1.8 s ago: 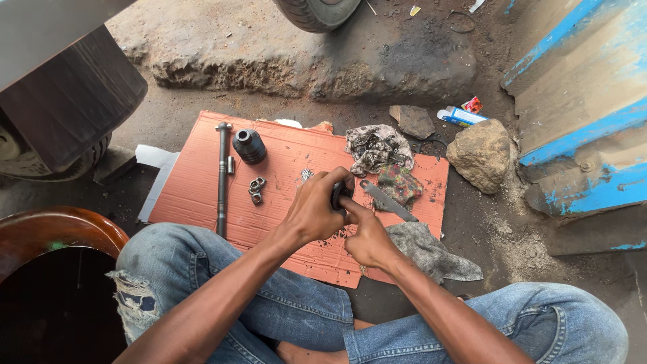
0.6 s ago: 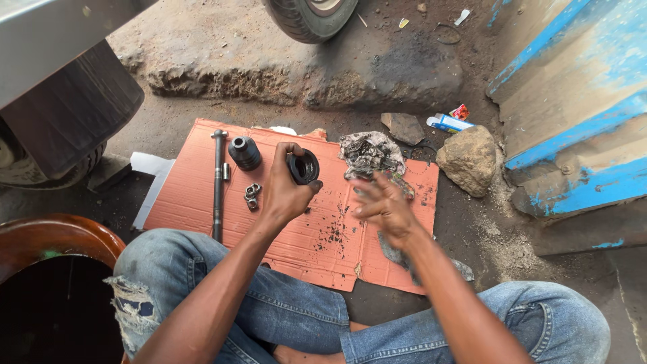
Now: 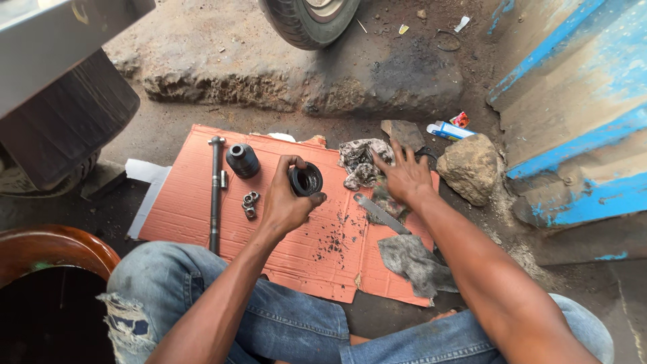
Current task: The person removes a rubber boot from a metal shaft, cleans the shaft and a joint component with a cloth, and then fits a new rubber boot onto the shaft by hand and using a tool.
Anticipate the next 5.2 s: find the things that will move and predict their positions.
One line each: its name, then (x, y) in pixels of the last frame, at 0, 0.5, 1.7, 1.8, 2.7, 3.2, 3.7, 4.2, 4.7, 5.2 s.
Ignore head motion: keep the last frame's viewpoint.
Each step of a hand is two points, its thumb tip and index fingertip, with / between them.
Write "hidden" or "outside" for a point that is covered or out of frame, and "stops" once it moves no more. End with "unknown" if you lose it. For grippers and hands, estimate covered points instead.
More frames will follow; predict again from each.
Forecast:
black ribbed rubber boot: (305, 179) (317, 191) (337, 204) (333, 202) (314, 203) (310, 194) (301, 194) (298, 191) (303, 196) (291, 185)
left hand: (323, 197)/(302, 167) (332, 214)/(315, 180) (349, 231)/(347, 184) (349, 227)/(346, 180) (304, 167)/(305, 169) (282, 155)/(305, 172) (255, 169)/(290, 172) (253, 162)/(281, 168) (271, 156)/(285, 165) (252, 154)/(265, 157)
right hand: (386, 180)/(373, 152) (406, 191)/(396, 184) (364, 198)/(340, 193) (362, 195)/(338, 189) (335, 245)/(329, 221) (335, 231)/(329, 213) (313, 224)/(308, 199) (308, 236)/(304, 208) (313, 237)/(310, 216) (343, 235)/(339, 189)

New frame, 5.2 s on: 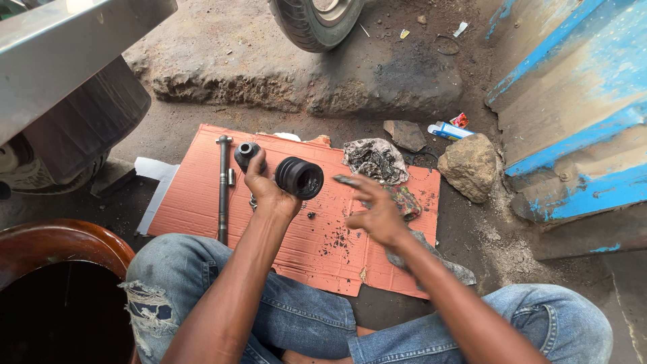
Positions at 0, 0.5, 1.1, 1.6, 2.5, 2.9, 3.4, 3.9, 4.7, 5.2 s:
black ribbed rubber boot: (298, 177) (299, 177) (300, 178) (311, 184) (310, 182) (306, 187) (308, 175) (306, 174) (307, 174) (309, 188)
greasy green patterned rag: (403, 200) (403, 200) (389, 197) (393, 196) (399, 199) (399, 199) (399, 199) (399, 199) (408, 188) (404, 189)
left hand: (262, 147)/(273, 151) (289, 150)/(293, 159) (289, 155)/(288, 160) (296, 160)/(316, 164) (307, 162)/(296, 167) (306, 169)/(298, 166) (308, 167)/(291, 148) (292, 160)/(293, 158) (289, 163)/(295, 158) (300, 160)/(301, 168)
right hand: (348, 225)/(344, 181) (412, 208)/(398, 191) (402, 210)/(395, 206) (396, 211)/(403, 213) (352, 189)/(323, 173) (326, 236)/(318, 201) (345, 229)/(328, 193) (414, 212)/(406, 182) (411, 203)/(416, 206) (413, 206)/(417, 211)

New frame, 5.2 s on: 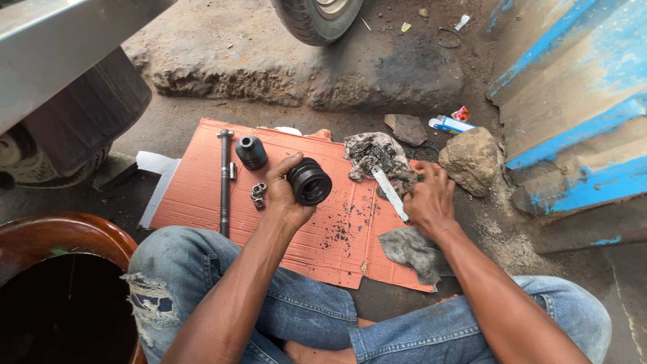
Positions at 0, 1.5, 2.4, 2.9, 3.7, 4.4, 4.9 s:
left hand: (300, 154)/(301, 161) (291, 172)/(296, 159) (293, 161)/(297, 159) (292, 159)/(301, 156) (316, 158)/(317, 163) (309, 166)/(310, 169) (291, 158)/(319, 176)
right hand: (413, 200)/(417, 205) (319, 250)/(305, 200) (409, 200)/(420, 188) (413, 191)/(426, 188) (351, 208)/(330, 195) (334, 232)/(319, 196) (340, 228)/(319, 205)

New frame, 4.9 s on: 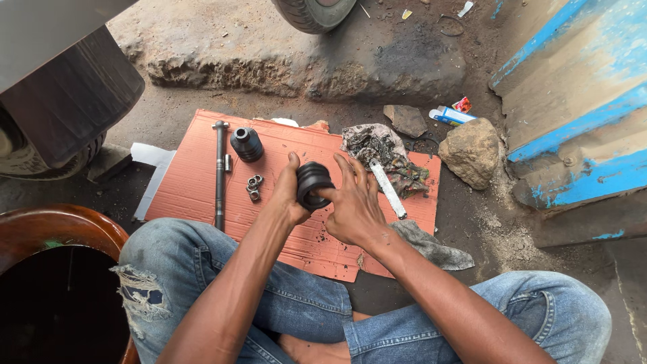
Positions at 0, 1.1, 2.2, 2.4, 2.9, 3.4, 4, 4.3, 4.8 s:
black ribbed rubber boot: (313, 185) (297, 168) (304, 172) (310, 175) (320, 172) (328, 175) (334, 172) (336, 169) (344, 182)
left hand: (289, 149)/(318, 168) (263, 143)/(299, 150) (290, 145)/(304, 158) (296, 148)/(319, 160) (306, 150)/(322, 156) (320, 163)/(325, 159) (327, 185)/(328, 151) (325, 187)/(327, 149) (352, 204)/(345, 181)
right hand: (339, 221)/(317, 197) (317, 198)/(302, 177) (408, 190)/(421, 198) (404, 190)/(408, 191) (364, 191)/(339, 177) (348, 209)/(350, 197) (336, 212)/(332, 189) (333, 214)/(335, 192) (347, 220)/(330, 186)

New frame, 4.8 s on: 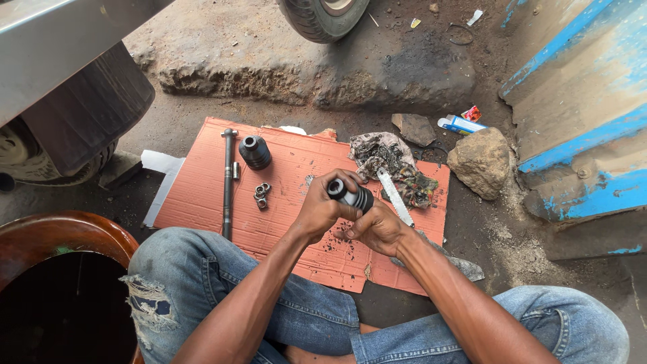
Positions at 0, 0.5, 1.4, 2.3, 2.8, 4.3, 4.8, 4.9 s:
black ribbed rubber boot: (350, 194) (305, 167) (320, 177) (321, 179) (328, 183) (324, 186) (317, 193) (319, 192)
left hand: (358, 217)/(352, 193) (289, 161)/(292, 148) (297, 165)/(320, 161) (300, 161)/(318, 163) (307, 169)/(332, 174) (309, 162)/(318, 166) (274, 160)/(307, 170) (274, 160)/(308, 170)
right hand: (353, 233)/(336, 198) (368, 214)/(353, 186) (429, 206)/(426, 189) (372, 196)/(354, 185) (361, 186)/(327, 182) (347, 215)/(344, 208) (340, 223)/(334, 208) (344, 223)/(342, 207)

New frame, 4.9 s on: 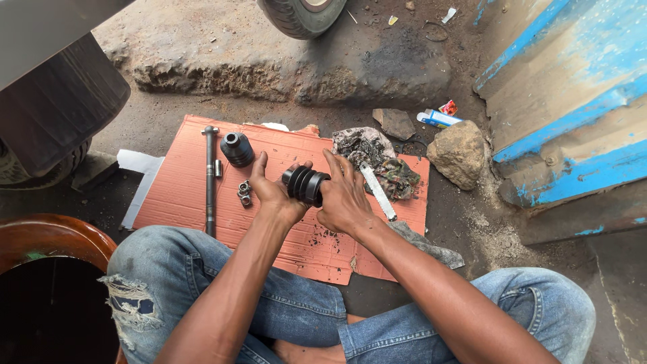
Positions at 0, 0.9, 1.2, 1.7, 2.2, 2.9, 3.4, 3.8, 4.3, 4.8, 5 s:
black ribbed rubber boot: (305, 185) (302, 182) (292, 168) (293, 176) (298, 182) (310, 184) (316, 192) (311, 190) (314, 191) (296, 174) (294, 171)
left hand: (260, 155)/(294, 164) (248, 151)/(278, 157) (237, 150)/(260, 150) (272, 151)/(294, 157) (280, 151)/(305, 161) (295, 155)/(302, 160) (314, 168)/(306, 165) (277, 158)/(305, 160) (270, 158)/(309, 172) (256, 145)/(300, 152) (265, 145)/(294, 154)
right hand: (331, 215)/(329, 200) (324, 214)/(314, 203) (335, 209)/(321, 172) (412, 204)/(412, 178) (407, 185)/(413, 181) (344, 205)/(330, 191) (347, 210)/(330, 200) (320, 236)/(317, 203) (340, 232)/(326, 208) (378, 197)/(374, 173) (409, 198)/(417, 175)

